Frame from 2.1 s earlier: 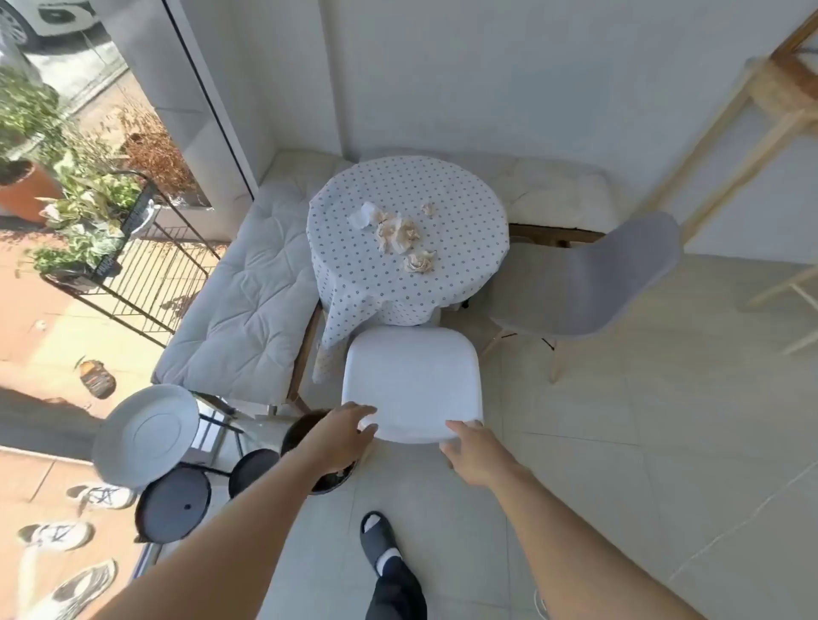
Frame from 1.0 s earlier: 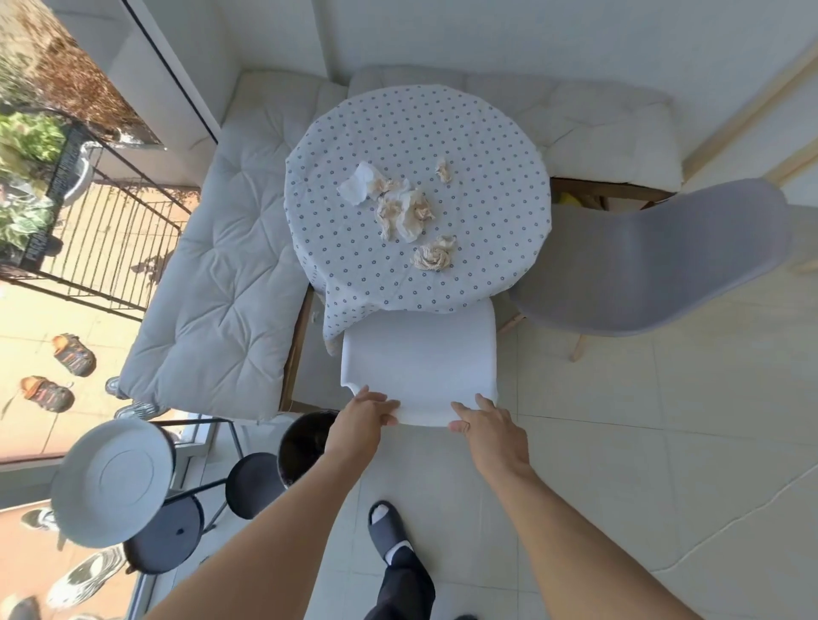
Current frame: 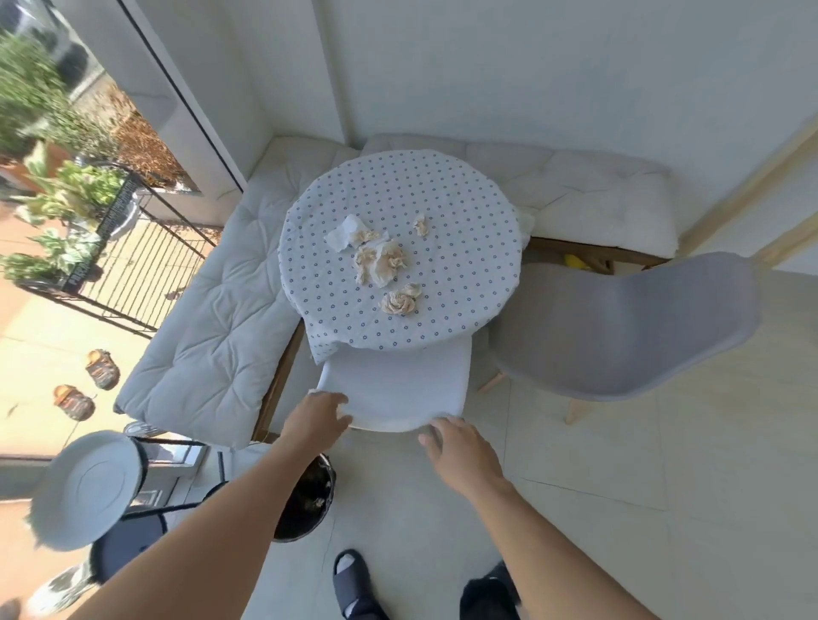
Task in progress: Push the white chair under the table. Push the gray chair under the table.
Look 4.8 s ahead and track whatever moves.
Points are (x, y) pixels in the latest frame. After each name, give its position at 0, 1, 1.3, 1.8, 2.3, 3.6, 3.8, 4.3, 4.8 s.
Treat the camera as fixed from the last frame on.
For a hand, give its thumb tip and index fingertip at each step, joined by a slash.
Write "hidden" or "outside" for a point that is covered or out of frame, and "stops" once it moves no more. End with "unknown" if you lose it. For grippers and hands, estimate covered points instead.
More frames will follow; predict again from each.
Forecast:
gray plastic chair: (620, 326) (620, 326) (620, 326) (620, 326) (619, 313) (589, 288) (587, 276) (581, 268) (565, 258)
left hand: (348, 416)/(347, 400) (678, 311)/(676, 312) (752, 285)/(744, 290) (782, 286)/(772, 290) (794, 320)/(765, 322) (693, 292)/(676, 279) (687, 276)/(669, 263) (666, 270)/(652, 256) (635, 259)/(624, 245)
right hand: (427, 435)/(434, 429) outside outside outside/(795, 267) (794, 289)/(766, 286) (709, 262)/(684, 253) (699, 248)/(679, 238) (678, 236)/(654, 231) (647, 228)/(628, 224)

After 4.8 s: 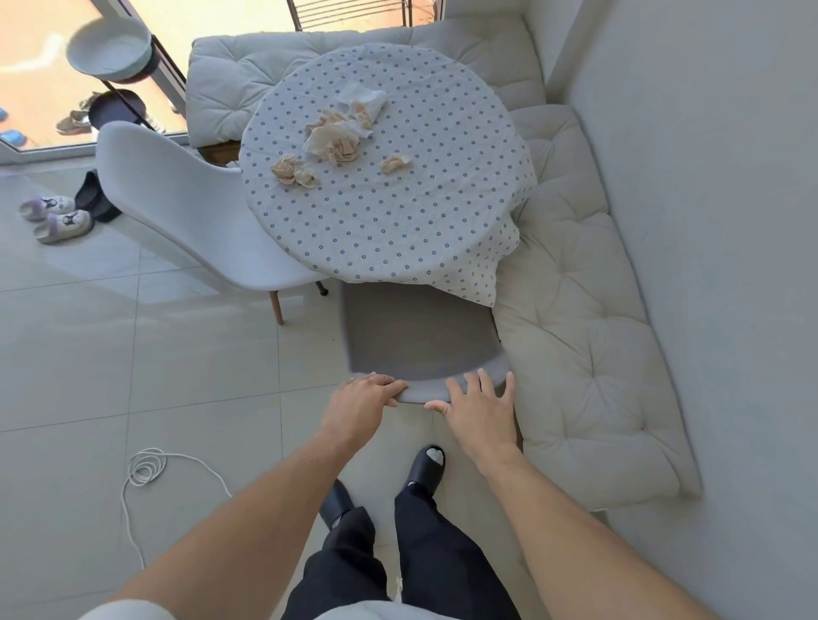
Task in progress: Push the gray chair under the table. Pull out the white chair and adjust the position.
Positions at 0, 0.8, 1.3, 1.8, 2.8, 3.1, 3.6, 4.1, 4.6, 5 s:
white plastic chair: (202, 215) (202, 215) (202, 215) (202, 215) (202, 215) (202, 215) (202, 215) (204, 193) (217, 185) (212, 182)
gray plastic chair: (424, 345) (418, 341) (414, 319) (404, 325) stops
left hand: (383, 394)/(406, 380) (364, 395)/(386, 381) (370, 349)/(369, 354) (234, 337)/(243, 322) outside outside/(16, 123) (68, 135)/(99, 112) (93, 106)/(106, 118) (104, 108)/(132, 106) (117, 97)/(129, 100)
right hand: (432, 401)/(458, 390) (413, 400)/(439, 386) (414, 356)/(442, 349) (365, 322)/(384, 305) (139, 225)/(182, 220) (116, 167)/(164, 176) (56, 148)/(116, 178) (89, 164)/(111, 187) (121, 159)/(136, 172) (140, 143)/(166, 167)

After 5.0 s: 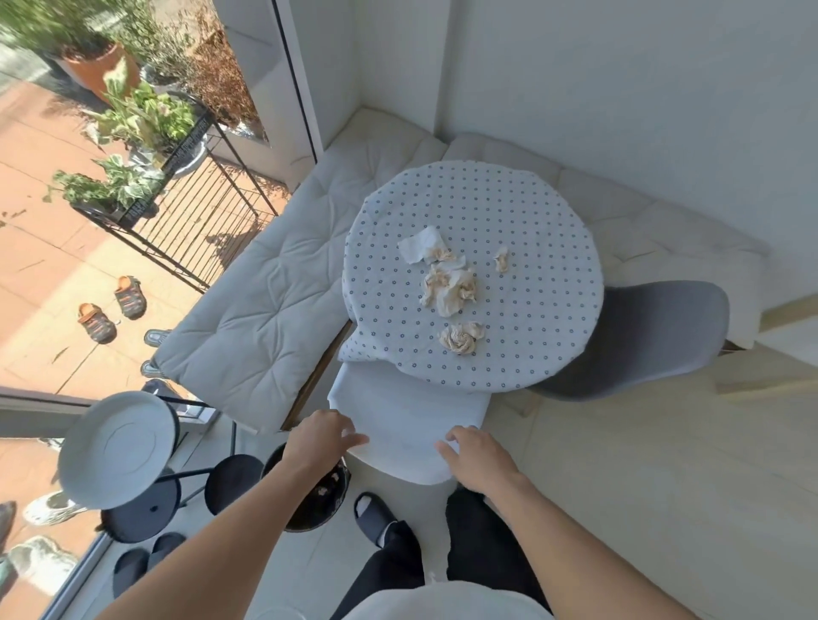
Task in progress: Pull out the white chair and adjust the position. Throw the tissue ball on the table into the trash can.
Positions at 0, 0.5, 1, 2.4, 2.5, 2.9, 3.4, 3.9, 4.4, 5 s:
large crumpled white tissue: (449, 288) (449, 288) (449, 288) (373, 320) (355, 335) (261, 414) (213, 534) (223, 525) (284, 503) (300, 484)
small tissue wad: (502, 261) (502, 261) (502, 261) (474, 319) (463, 334) (393, 398) (299, 501) (269, 520) (291, 499) (299, 481)
left hand: (367, 436)/(355, 431) (415, 323)/(410, 320) (446, 269)/(436, 256) (359, 320)/(359, 317) (336, 338)/(334, 335) (226, 431)/(222, 426) (160, 568)/(161, 566) (167, 540)/(169, 537) (245, 505)/(248, 504) (269, 509)/(270, 493)
right hand: (440, 439)/(449, 435) (514, 312)/(519, 309) (506, 261)/(509, 242) (473, 323)/(468, 322) (463, 337)/(458, 336) (388, 403)/(381, 403) (301, 516)/(295, 513) (266, 531)/(264, 528) (289, 503)/(285, 501) (308, 506)/(316, 487)

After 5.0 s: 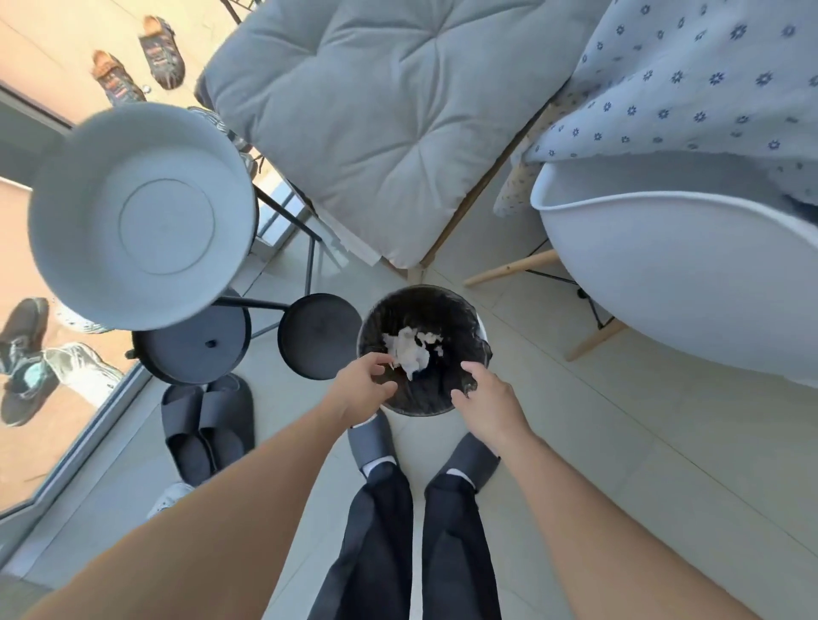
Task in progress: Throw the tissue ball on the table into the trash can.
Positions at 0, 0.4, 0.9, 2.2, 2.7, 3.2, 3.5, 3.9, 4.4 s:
left hand: (393, 383)/(389, 359) (384, 409)/(384, 376) unknown
right hand: (458, 392)/(465, 365) (523, 451)/(527, 411) unknown

